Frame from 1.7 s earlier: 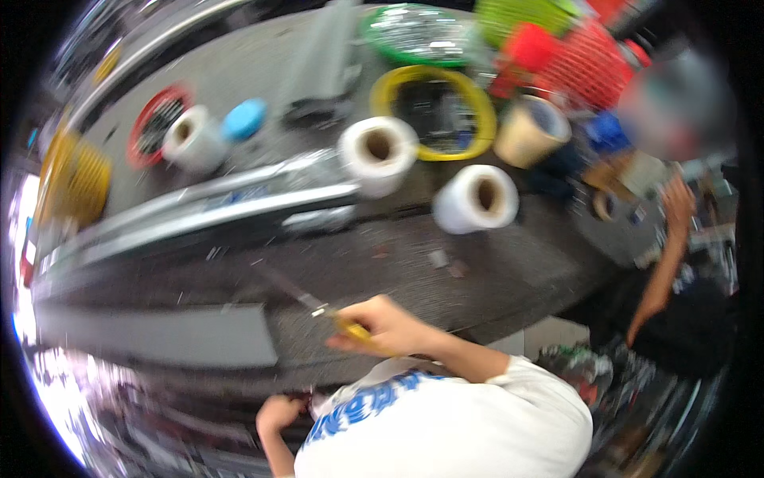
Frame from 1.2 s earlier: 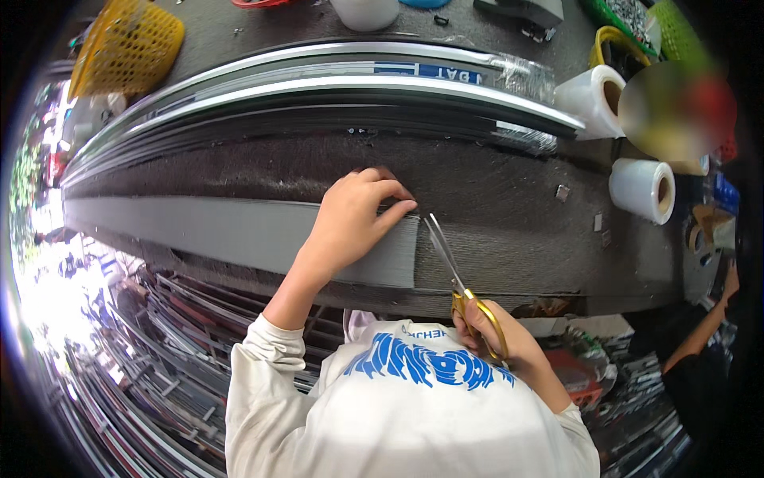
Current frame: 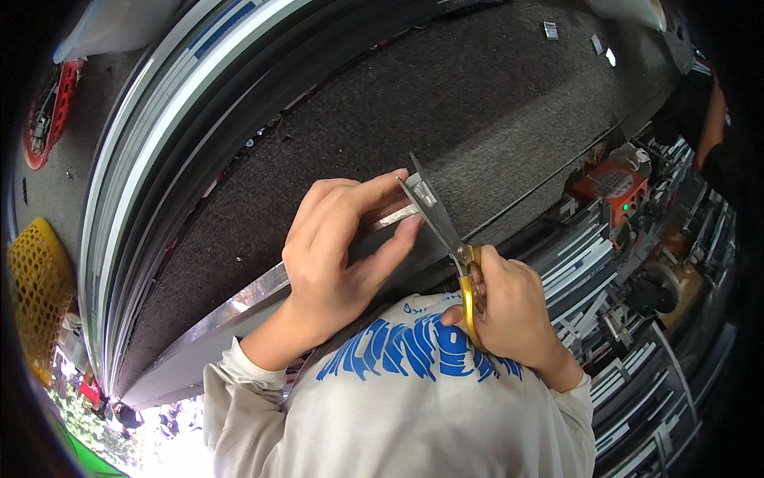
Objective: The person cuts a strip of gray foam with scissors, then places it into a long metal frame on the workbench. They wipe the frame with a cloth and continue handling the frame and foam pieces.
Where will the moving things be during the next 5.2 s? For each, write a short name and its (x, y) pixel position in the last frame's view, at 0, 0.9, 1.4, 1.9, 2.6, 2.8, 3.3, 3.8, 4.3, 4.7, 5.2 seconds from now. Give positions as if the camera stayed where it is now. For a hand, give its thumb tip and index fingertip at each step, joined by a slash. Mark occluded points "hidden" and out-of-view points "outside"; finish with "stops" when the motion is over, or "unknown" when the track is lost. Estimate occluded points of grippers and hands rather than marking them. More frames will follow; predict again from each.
yellow-handled scissors: (461, 256) (501, 247) (545, 190) (570, 213) (529, 196) (522, 197) (526, 203) (530, 208) (527, 260) (526, 260) (521, 249)
long gray foam strip: (245, 313) (259, 303) (294, 304) (294, 304) (294, 304) (294, 304) (294, 304) (294, 304) (290, 300) (297, 295) (299, 299)
left hand: (407, 216)/(398, 178) (408, 200)/(400, 165) (463, 331)/(463, 302) (365, 306)/(413, 326) (376, 311)/(427, 326) (377, 310)/(427, 325) (371, 318)/(421, 327) (395, 297)/(429, 269) (389, 262)/(393, 248) (392, 271)/(393, 254) (392, 276)/(395, 253)
right hand: (430, 321)/(475, 275) (470, 269)/(490, 275) (498, 230)/(472, 236) (524, 239)/(512, 251) (499, 233)/(490, 232) (492, 238)/(486, 231) (496, 243)/(489, 234) (498, 250)/(487, 240) (497, 319)/(478, 285) (552, 286)/(550, 263) (545, 286)/(543, 251)

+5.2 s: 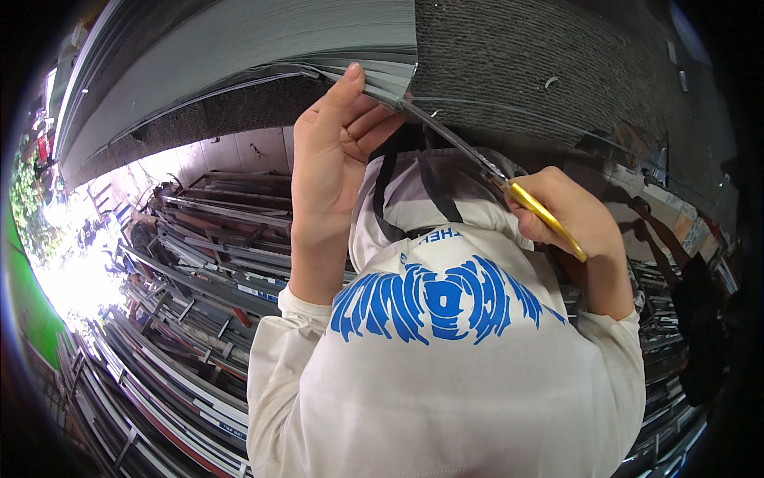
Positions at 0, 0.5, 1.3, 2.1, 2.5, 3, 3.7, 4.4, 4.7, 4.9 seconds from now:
yellow-handled scissors: (501, 179) (505, 174) (467, 137) (509, 88) (507, 78) (503, 75) (494, 71) (508, 72) (523, 85) (524, 118)
long gray foam strip: (239, 38) (240, 44) (216, 59) (201, 64) (198, 72) (205, 73) (202, 86) (196, 102) (191, 93) (197, 78)
left hand: (336, 79)/(359, 74) (341, 78)/(373, 79) (348, 107)/(328, 95) (351, 75)/(342, 49) (364, 75)/(351, 44) (354, 69)/(342, 41) (357, 73)/(345, 52) (355, 63)/(348, 52) (361, 66)/(349, 45) (367, 69)/(352, 43)
right hand: (510, 229)/(523, 224) (514, 224)/(528, 221) (498, 156)/(539, 202) (522, 188)/(570, 105) (545, 100)/(560, 112) (546, 99)/(559, 103) (516, 97)/(547, 90) (532, 102)/(574, 97) (547, 119)/(576, 118) (532, 152)/(550, 159)

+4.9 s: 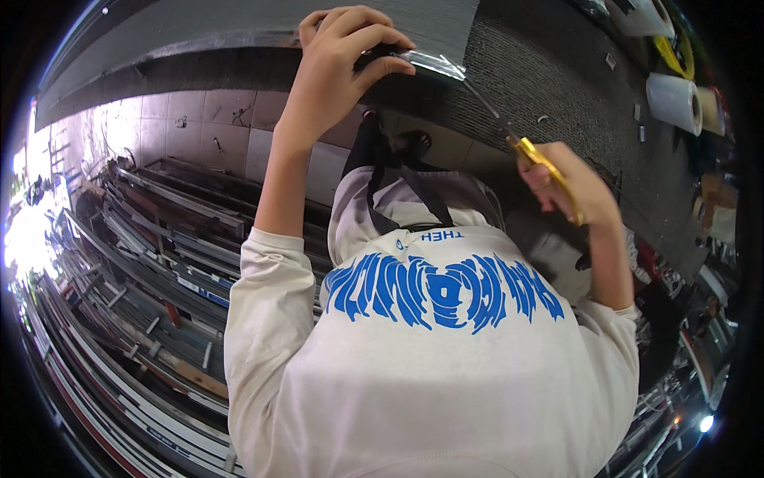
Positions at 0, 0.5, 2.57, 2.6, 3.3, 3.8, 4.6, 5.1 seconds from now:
yellow-handled scissors: (516, 141) (428, 149) hidden hidden (408, 217) (410, 217) (408, 213) (405, 212)
long gray foam strip: (257, 19) outside (321, 5) (324, 5) (317, 4) (316, 5) (305, 7) (315, 6)
left hand: (407, 70)/(403, 46) (404, 83)/(405, 56) (410, 98)/(405, 85) (410, 97)/(406, 85) (414, 101)/(409, 84) (413, 96)/(410, 80) (411, 87)/(407, 75) (407, 79)/(407, 70)
right hand: (521, 166)/(528, 178) (377, 179)/(421, 189) (380, 220)/(379, 224) (383, 221)/(381, 225) (400, 213)/(395, 220) stops

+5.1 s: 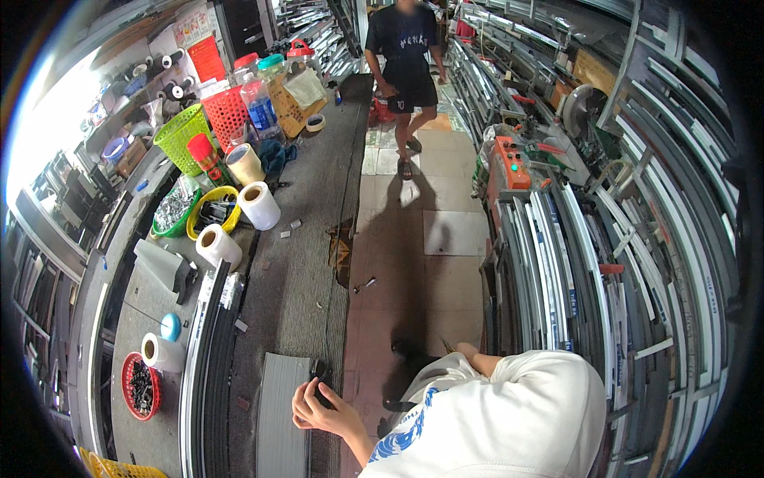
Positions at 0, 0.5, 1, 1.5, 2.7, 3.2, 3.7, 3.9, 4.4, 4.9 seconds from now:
long gray foam strip: (283, 430) (281, 429) (280, 425) (278, 404) outside stops
left hand: (320, 384)/(315, 384) (322, 385)/(317, 385) (324, 383)/(320, 384) (318, 388)/(310, 390) outside outside outside outside outside unknown
right hand: (453, 356)/(458, 355) (455, 355)/(459, 355) (452, 356)/(455, 355) (436, 345)/(441, 343) (391, 373)/(396, 368) (387, 399)/(390, 393) outside outside unknown

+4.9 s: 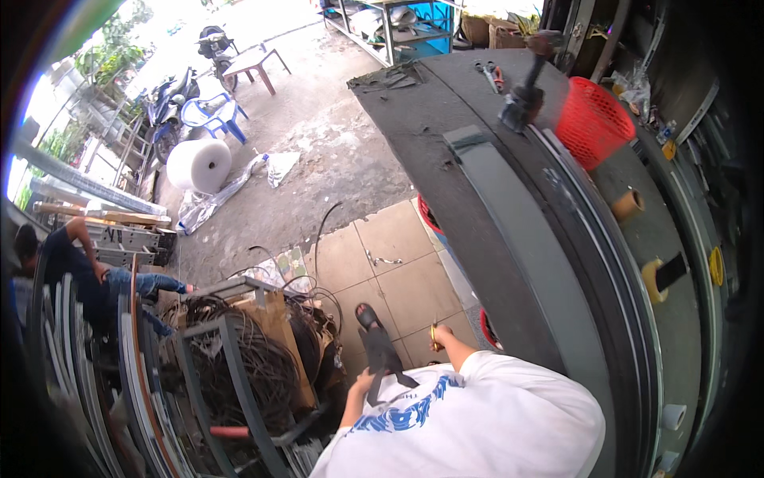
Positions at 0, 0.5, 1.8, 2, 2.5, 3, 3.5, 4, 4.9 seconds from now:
yellow-handled scissors: (434, 335) (412, 267) (350, 115) (435, 78) (440, 74) stops
long gray foam strip: (555, 281) (555, 281) (555, 281) (555, 281) (547, 231) (562, 186) (552, 179) (537, 205) (524, 198)
left hand: (386, 368)/(378, 367) (299, 247)/(295, 258) (452, 31)/(452, 53) (477, 46)/(471, 70) (512, 198)/(500, 205) (532, 184)/(482, 196) (534, 181)/(495, 232) (512, 185)/(468, 211) (514, 184)/(484, 204)
right hand: (427, 328)/(429, 338) (401, 268)/(406, 275) (365, 119)/(355, 131) (419, 80)/(417, 94) (463, 203)/(454, 208) (460, 170)/(472, 180) (488, 139)/(490, 154) (463, 131)/(459, 135) (375, 111)/(368, 120)

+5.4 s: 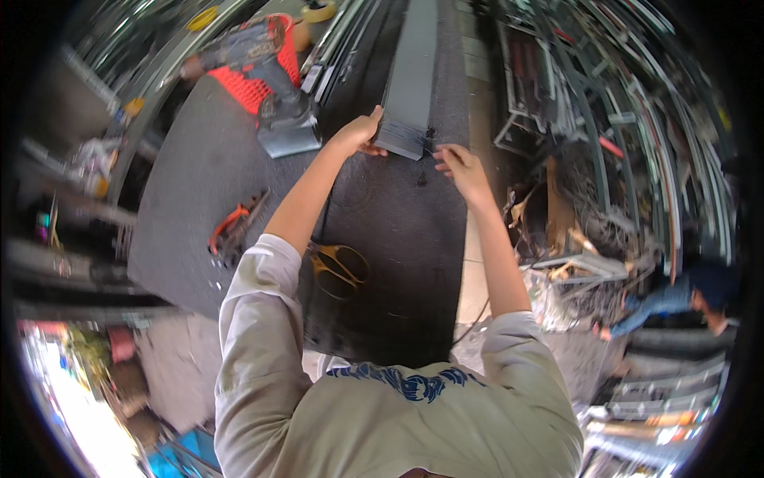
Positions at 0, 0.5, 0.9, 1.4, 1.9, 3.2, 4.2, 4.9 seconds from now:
long gray foam strip: (414, 69) (430, 54) (428, 47) (435, 30) (432, 39) (426, 41) (416, 63) (416, 63)
left hand: (381, 107)/(390, 130) (376, 111)/(376, 115) (382, 99)/(374, 104) (399, 85)/(396, 81) (369, 140)/(353, 144) (373, 428)/(359, 442) outside (285, 383)/(275, 381)
right hand: (447, 151)/(439, 149) (427, 129)/(425, 124) (423, 108)/(422, 99) (377, 88)/(383, 100) (388, 82)/(397, 96) (370, 56)/(381, 75) (395, 130)/(380, 116) (376, 205)/(375, 198)

